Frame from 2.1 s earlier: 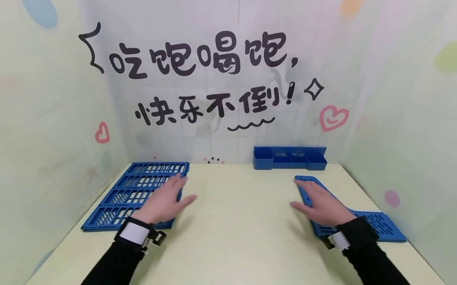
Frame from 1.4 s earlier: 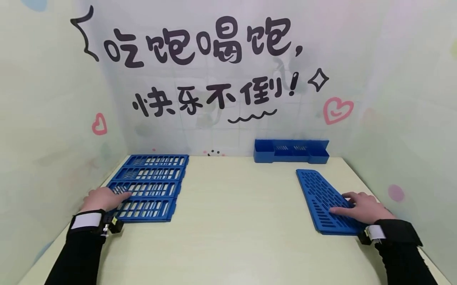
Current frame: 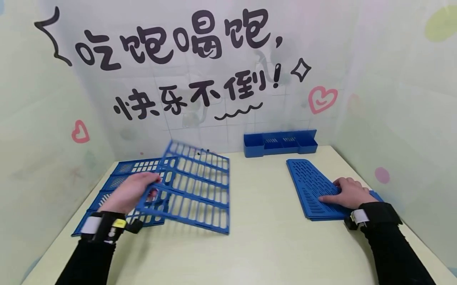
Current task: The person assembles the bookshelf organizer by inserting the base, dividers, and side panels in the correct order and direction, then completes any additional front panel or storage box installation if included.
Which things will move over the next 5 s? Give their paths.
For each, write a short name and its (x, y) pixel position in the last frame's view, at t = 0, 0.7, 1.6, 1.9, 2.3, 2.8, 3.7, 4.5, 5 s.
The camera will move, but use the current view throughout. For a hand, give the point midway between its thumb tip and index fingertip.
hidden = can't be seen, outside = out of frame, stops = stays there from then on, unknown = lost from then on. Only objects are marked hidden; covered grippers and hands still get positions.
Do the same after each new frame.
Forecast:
blue slotted base panel: (191, 188) (220, 201) (231, 210) (236, 217) stops
blue L-shaped divider: (325, 192) (324, 188) (301, 155) (286, 146) (280, 151) (283, 150) (281, 150) (271, 151) (230, 155)
left hand: (154, 180) (198, 203) (213, 204) (219, 219) (219, 226) stops
right hand: (322, 192) (323, 189) (301, 163) (290, 154) (285, 156) (289, 153) (289, 154) (278, 159) (239, 163)

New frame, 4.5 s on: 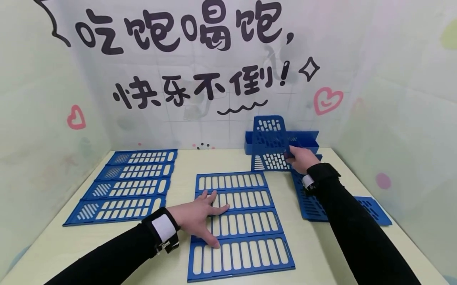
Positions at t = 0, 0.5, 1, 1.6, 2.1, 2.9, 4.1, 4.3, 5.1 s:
blue L-shaped divider: (275, 150) (233, 152) (219, 152) (216, 152) (220, 149) stops
blue L-shaped divider: (313, 204) (313, 204) (313, 204) (313, 204) (313, 204) (324, 194) (329, 191) (326, 183) (293, 155)
left hand: (218, 224) (219, 223) (220, 223) (220, 222) (221, 222) (217, 217) (212, 220) stops
right hand: (281, 159) (241, 160) (228, 161) (223, 159) (264, 156) (325, 202) (334, 196) (333, 193) (297, 166)

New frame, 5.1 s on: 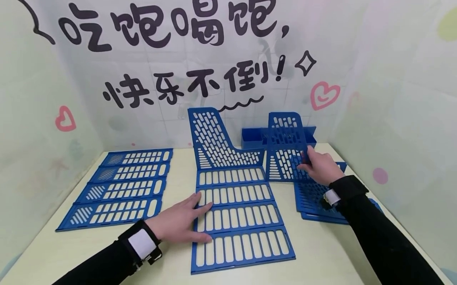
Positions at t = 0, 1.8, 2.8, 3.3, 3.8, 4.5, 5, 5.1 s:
blue L-shaped divider: (216, 147) (220, 146) (209, 119) stops
blue L-shaped divider: (291, 154) hidden (232, 163) (216, 162) (217, 162) (215, 155) stops
blue L-shaped divider: (316, 199) (316, 199) (316, 199) (316, 199) (316, 199) (325, 192) (325, 182) (324, 180)
left hand: (206, 221) (205, 221) (205, 220) (205, 218) (206, 218) (206, 211) (203, 211) (201, 213)

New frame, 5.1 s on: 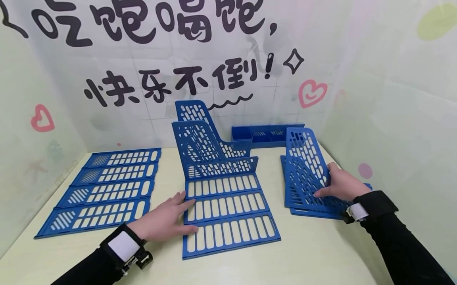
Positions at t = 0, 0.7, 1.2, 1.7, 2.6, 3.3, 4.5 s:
blue L-shaped divider: (312, 177) (287, 161) (287, 161) (250, 169) (205, 175) (206, 163) (206, 163)
blue L-shaped divider: (296, 207) (296, 207) (296, 207) (296, 207) (296, 207) (310, 192) (307, 172)
left hand: (191, 213) (187, 224) (184, 219) (185, 219) (184, 219) (189, 230) (186, 218)
right hand: (311, 183) (289, 172) (289, 173) (256, 179) (215, 182) (303, 185) (305, 181)

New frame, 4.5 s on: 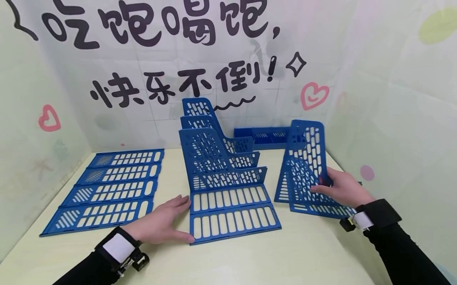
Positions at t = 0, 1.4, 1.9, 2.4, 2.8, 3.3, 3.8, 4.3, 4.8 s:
blue slotted base panel: (228, 195) (227, 195) (225, 195) (216, 197) (227, 217) (226, 218) (227, 218) (229, 213) (229, 213)
blue L-shaped divider: (308, 174) (283, 174) (275, 179) (249, 186) (227, 190) (208, 194) (210, 191) (211, 177) (211, 177)
blue L-shaped divider: (314, 207) (314, 207) (314, 207) (314, 207) (314, 207) (314, 207) (314, 207) (314, 194) (315, 181)
right hand: (307, 184) (288, 190) (280, 194) (257, 195) (237, 197) (222, 199) (225, 198) (306, 190) (315, 198)

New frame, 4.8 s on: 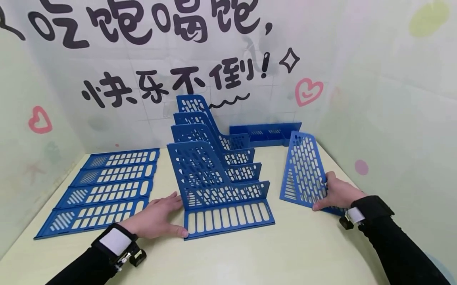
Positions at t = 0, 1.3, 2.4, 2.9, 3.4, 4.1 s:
blue slotted base panel: (226, 210) (224, 210) (222, 210) (223, 210) (243, 208) (247, 209)
blue L-shaped divider: (309, 177) (309, 196) (207, 213) (209, 213) (212, 214) (214, 216)
left hand: (185, 216) (183, 219) (185, 218) (187, 216) (178, 209) (175, 149)
right hand: (311, 193) (306, 210) (224, 222) (238, 224) (252, 206) (261, 201)

